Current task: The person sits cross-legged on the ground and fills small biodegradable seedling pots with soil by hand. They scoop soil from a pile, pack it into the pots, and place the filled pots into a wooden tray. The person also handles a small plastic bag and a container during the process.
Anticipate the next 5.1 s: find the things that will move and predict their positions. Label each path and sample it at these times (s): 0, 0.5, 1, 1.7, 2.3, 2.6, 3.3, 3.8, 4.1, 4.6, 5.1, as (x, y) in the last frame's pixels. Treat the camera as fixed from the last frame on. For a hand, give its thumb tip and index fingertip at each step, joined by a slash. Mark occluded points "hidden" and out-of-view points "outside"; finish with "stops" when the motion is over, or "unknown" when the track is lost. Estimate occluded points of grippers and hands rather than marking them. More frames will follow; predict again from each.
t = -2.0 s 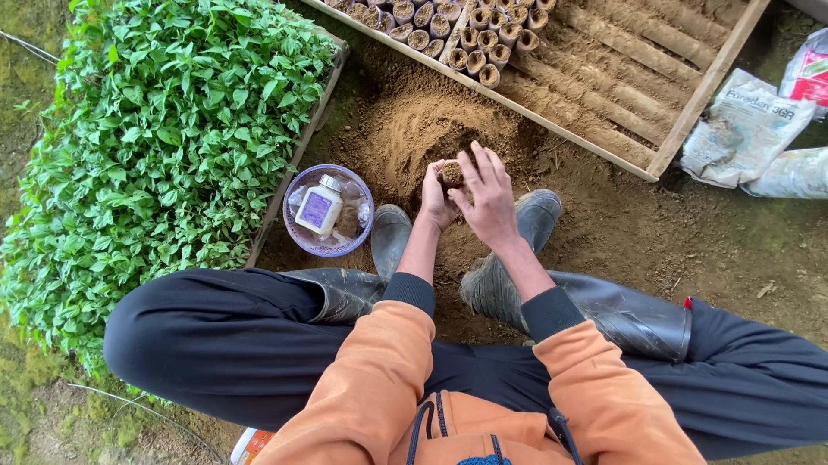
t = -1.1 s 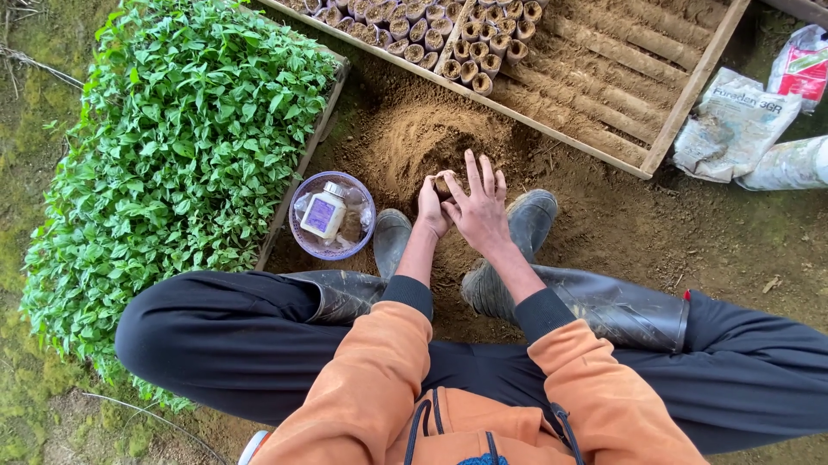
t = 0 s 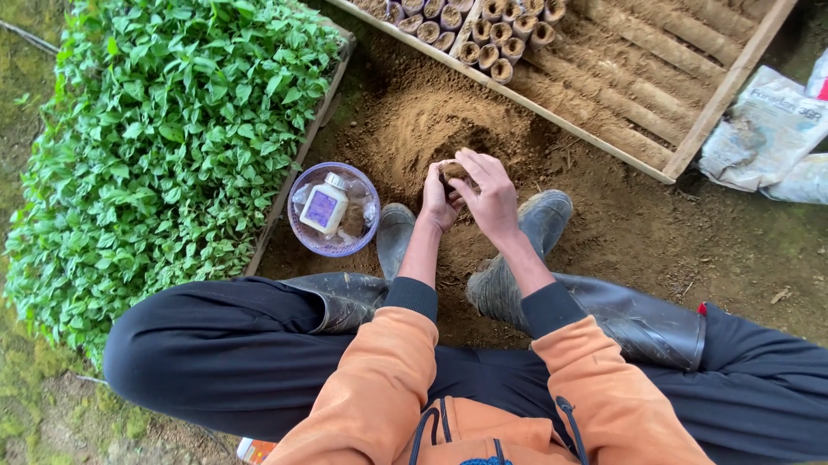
soil-filled seedling pot: (453, 173) (458, 177) (457, 176) (456, 176) (455, 177) (455, 175) (461, 188) (500, 163) (547, 89) (539, 65) (543, 58)
left hand: (445, 163)/(456, 168) (451, 161)/(467, 164) (448, 161)/(463, 160) (449, 163)/(463, 162) (446, 163)/(461, 162) (438, 158)/(460, 158) (435, 158)/(463, 189) (477, 189)/(482, 177) (504, 227)/(494, 201) (505, 226)/(493, 208) (505, 230)/(494, 212)
right hand: (449, 180)/(455, 156) (455, 185)/(455, 158) (455, 189)/(456, 163) (454, 190)/(455, 163) (457, 190)/(458, 164) (454, 190)/(456, 168) (463, 203)/(459, 179) (494, 170)/(492, 159) (543, 91)/(543, 82) (526, 76)/(546, 51) (535, 68)/(537, 59)

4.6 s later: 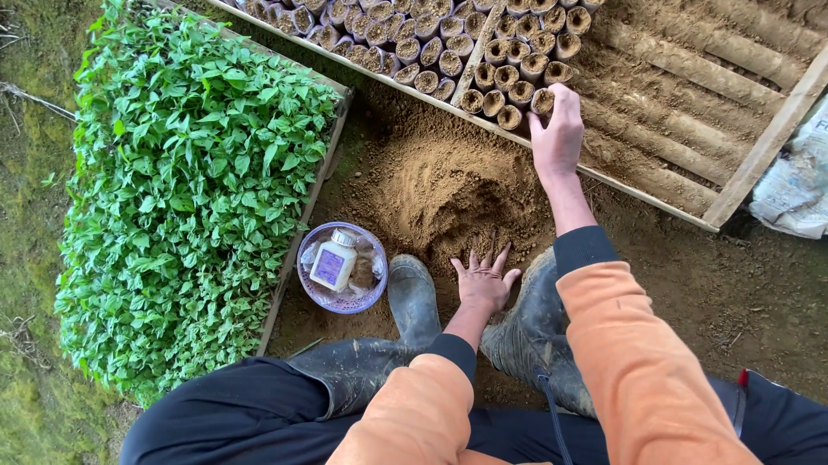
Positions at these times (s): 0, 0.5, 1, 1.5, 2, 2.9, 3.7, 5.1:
small clear plastic bag: hidden hidden hidden hidden hidden (379, 252) (393, 259) (478, 276)
left hand: (518, 271)/(505, 247) (518, 274)/(506, 250) (515, 274)/(506, 248) (480, 270)/(493, 258) (458, 247)/(466, 240) (388, 264)/(389, 257) (387, 265)/(397, 268) (478, 277)/(479, 267)
right hand: (531, 109)/(552, 84) (540, 102)/(541, 92) (547, 193)/(547, 178) (489, 260)/(513, 217) (483, 269)/(469, 237) (470, 271)/(474, 249) (444, 267)/(447, 243) (483, 266)/(479, 271)

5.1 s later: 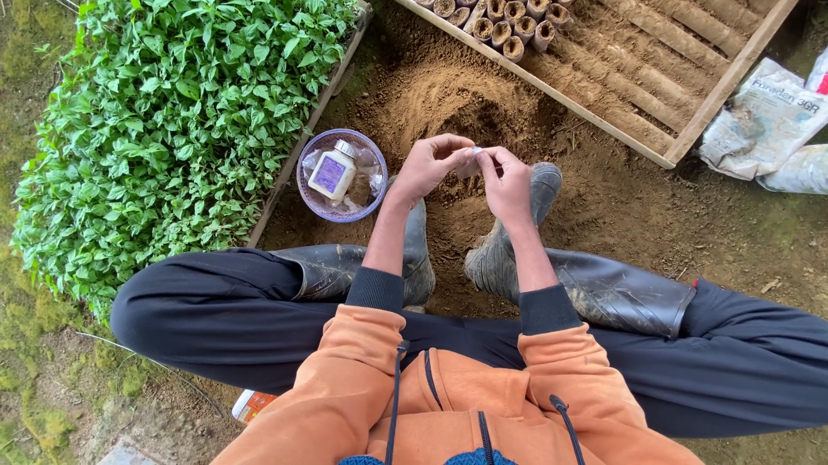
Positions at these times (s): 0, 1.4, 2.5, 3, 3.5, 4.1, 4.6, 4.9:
left hand: (471, 156)/(473, 148) (463, 155)/(455, 131) (461, 154)/(454, 121) (461, 155)/(452, 123) (461, 153)/(452, 125) (461, 154)/(455, 128) (467, 156)/(456, 133) (463, 157)/(448, 124)
right hand: (476, 150)/(471, 159) (483, 150)/(497, 143) (482, 153)/(486, 153) (487, 152)/(494, 150) (474, 159)/(472, 164) (468, 160)/(469, 160) (482, 156)/(476, 157) (490, 153)/(485, 157)

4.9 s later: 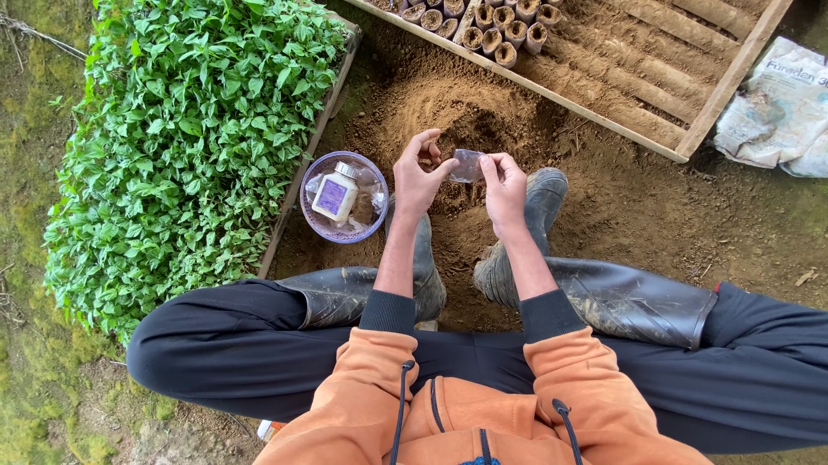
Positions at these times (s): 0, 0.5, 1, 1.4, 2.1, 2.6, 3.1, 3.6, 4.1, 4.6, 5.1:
small clear plastic bag: (467, 165) (466, 166) (469, 168) (463, 171) (409, 153) (458, 167) (456, 177) (453, 167) stops
left hand: (457, 163)/(438, 131) (447, 166)/(453, 134) (462, 162)/(442, 135) (466, 169)/(452, 138) (391, 143)/(356, 116) (470, 184)/(474, 179) (464, 189)/(470, 188) (464, 188)/(468, 187) stops
right hand: (482, 157)/(478, 161) (480, 156)/(477, 160) (480, 158)/(476, 155) (462, 177)/(463, 155) (429, 156)/(429, 127) (476, 151)/(471, 133) (488, 176)/(463, 126) (473, 163)/(465, 139) (488, 163)/(466, 121) (470, 172)/(453, 135) (474, 191)/(479, 143)

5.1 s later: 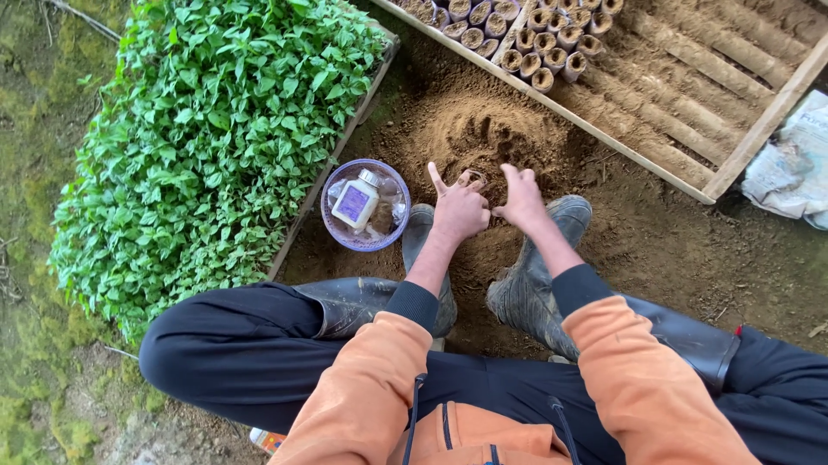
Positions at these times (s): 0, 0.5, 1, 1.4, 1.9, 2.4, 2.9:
right hand: (490, 213)/(501, 167) (491, 200)/(470, 165) (497, 198)/(489, 173) (492, 198)/(468, 164) (499, 193)/(492, 175) (497, 194)/(483, 166) (493, 193)/(478, 165)

